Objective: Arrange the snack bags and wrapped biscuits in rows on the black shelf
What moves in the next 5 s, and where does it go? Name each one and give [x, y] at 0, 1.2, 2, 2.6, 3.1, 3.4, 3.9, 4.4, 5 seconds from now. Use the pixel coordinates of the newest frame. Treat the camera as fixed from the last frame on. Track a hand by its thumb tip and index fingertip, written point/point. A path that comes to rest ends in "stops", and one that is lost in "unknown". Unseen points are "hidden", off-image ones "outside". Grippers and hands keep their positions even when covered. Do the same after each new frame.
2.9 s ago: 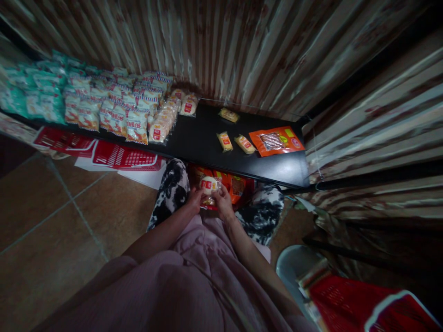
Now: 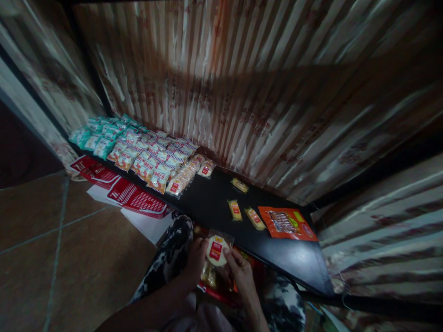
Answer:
round wrapped biscuit with red label: [217, 250] [208, 208] [206, 194] [206, 184] [206, 177] [206, 176] stops
left hand: [209, 240]/[207, 249] [201, 204]/[203, 202] [200, 196]/[199, 190] [201, 186]/[200, 182] [203, 180]/[202, 176] [203, 179]/[203, 176] [204, 179]/[205, 174] [204, 180]/[206, 174] [207, 183]/[210, 178]
right hand: [223, 250]/[219, 251] [213, 213]/[212, 212] [212, 198]/[211, 196] [210, 191]/[211, 186] [209, 183]/[213, 178] [209, 182]/[212, 177] [210, 180]/[212, 176] [210, 180]/[211, 175] [211, 176]/[212, 174]

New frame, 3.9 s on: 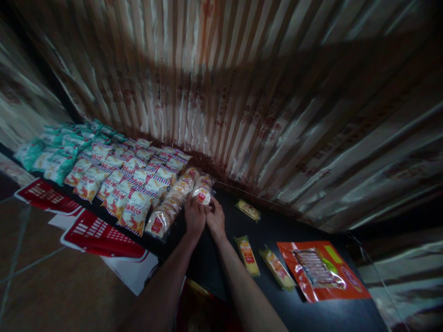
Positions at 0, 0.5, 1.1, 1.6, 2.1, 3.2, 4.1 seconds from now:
right hand: [206, 206]/[209, 197] [206, 206]/[208, 197] [208, 200]/[209, 194] [208, 199]/[209, 193] [216, 191]/[215, 187] [211, 185]/[210, 185] [209, 177]/[205, 177]

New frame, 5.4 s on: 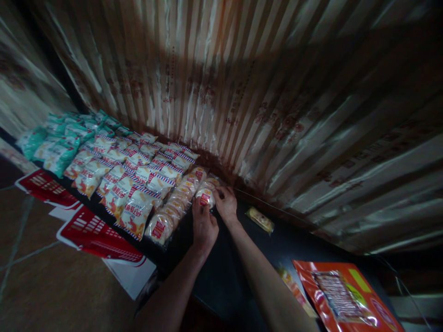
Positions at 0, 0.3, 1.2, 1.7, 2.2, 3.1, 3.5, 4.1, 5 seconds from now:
left hand: [207, 216]/[210, 205] [208, 216]/[211, 205] [207, 216]/[210, 203] [208, 215]/[210, 202] [207, 215]/[210, 202] [203, 213]/[208, 199] [202, 213]/[207, 200] [187, 227]/[198, 214] [170, 232]/[172, 213]
right hand: [215, 189]/[213, 190] [214, 188]/[210, 188] [216, 190]/[212, 188] [216, 189]/[214, 187] [218, 188]/[217, 185] [211, 190]/[214, 182] [211, 190]/[217, 183] [201, 211]/[199, 203] [197, 218]/[198, 205]

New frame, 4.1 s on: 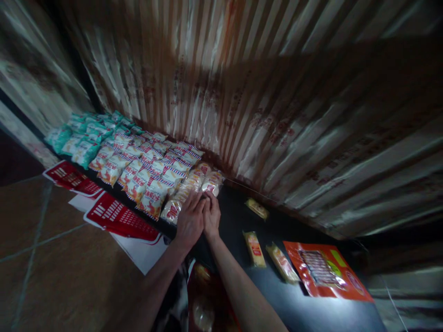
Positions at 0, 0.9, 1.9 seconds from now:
left hand: [198, 210]/[206, 199] [183, 214]/[185, 199] [166, 211]/[155, 195]
right hand: [209, 198]/[207, 192] [206, 203]/[206, 194] [253, 266]/[248, 251]

